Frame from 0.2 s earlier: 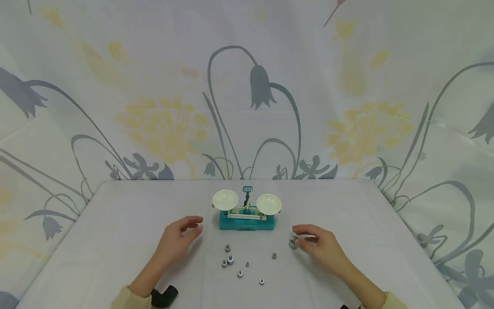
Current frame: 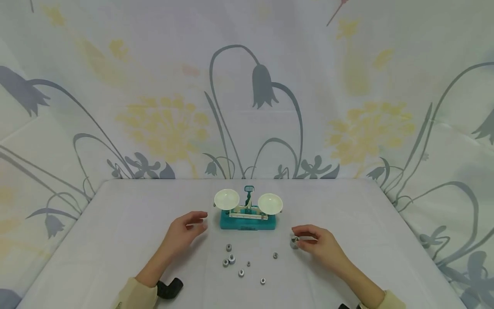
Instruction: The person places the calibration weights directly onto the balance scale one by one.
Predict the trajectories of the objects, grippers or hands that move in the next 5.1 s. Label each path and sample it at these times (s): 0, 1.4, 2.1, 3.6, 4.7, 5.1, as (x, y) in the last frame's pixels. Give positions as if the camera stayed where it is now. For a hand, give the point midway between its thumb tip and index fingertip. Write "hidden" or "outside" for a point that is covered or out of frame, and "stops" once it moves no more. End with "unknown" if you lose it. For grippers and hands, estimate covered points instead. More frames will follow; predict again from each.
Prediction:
large silver calibration weight: (295, 243) (295, 243) (295, 242) (295, 241) (293, 218) (290, 210)
left hand: (210, 218) (225, 214) stops
right hand: (296, 237) (294, 242) (293, 241) (294, 239) (294, 217) (290, 209)

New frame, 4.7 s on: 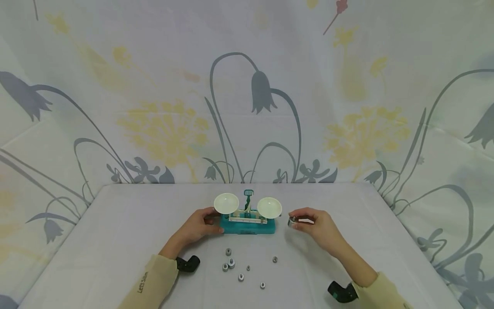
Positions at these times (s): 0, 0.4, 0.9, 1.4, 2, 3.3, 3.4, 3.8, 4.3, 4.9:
large silver calibration weight: (293, 221) (289, 214) (280, 207) (273, 204) (267, 206) stops
right hand: (293, 220) (289, 212) (281, 205) (274, 201) (267, 204) (268, 202) (269, 201) (275, 203) (287, 216) (280, 240)

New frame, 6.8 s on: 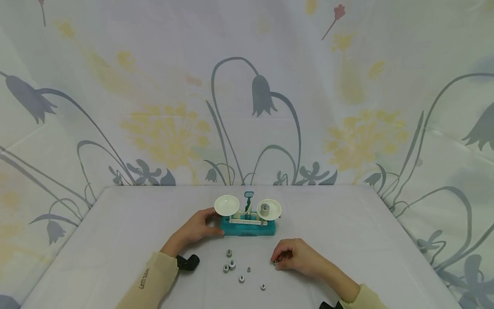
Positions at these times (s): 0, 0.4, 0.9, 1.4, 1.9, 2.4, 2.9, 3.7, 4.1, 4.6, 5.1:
small silver calibration weight: (276, 262) (274, 262) (278, 256) (280, 242) (282, 228) (282, 218) (278, 211) (270, 209) stops
right hand: (275, 263) (274, 261) (277, 255) (281, 242) (283, 228) (283, 218) (278, 211) (271, 205) stops

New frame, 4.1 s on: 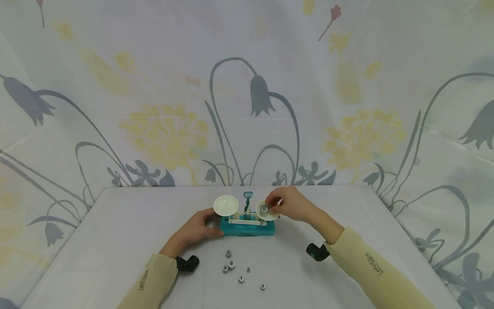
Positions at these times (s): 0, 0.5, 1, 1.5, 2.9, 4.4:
right hand: (270, 207) (269, 209) (270, 207) (273, 205) (275, 236) (259, 276)

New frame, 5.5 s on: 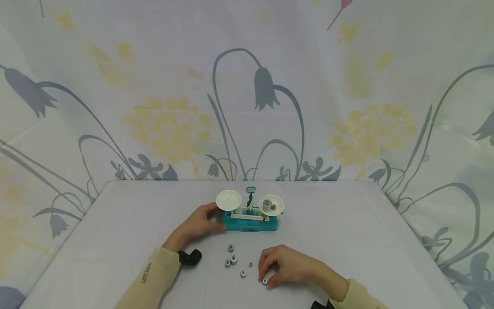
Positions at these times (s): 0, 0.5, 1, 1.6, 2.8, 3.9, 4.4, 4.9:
small silver calibration weight: (265, 281) (264, 275) (263, 270) (274, 248) (283, 216) (276, 202) (273, 204) (274, 208)
right hand: (264, 281) (263, 276) (263, 271) (274, 249) (284, 217) (277, 202) (275, 202) (278, 208)

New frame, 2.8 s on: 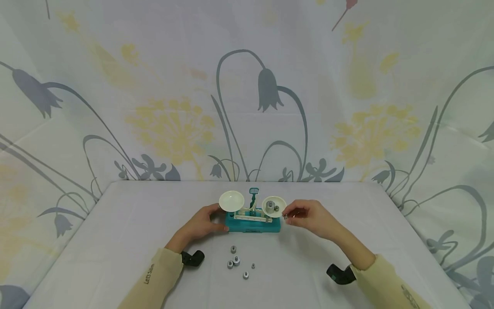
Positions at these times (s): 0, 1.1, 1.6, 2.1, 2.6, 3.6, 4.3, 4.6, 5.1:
small silver calibration weight: (286, 217) (279, 203) (276, 205) (277, 209) stops
right hand: (287, 218) (280, 203) (278, 203) (281, 209) (279, 211) (281, 210) (283, 219) (278, 230) (267, 247)

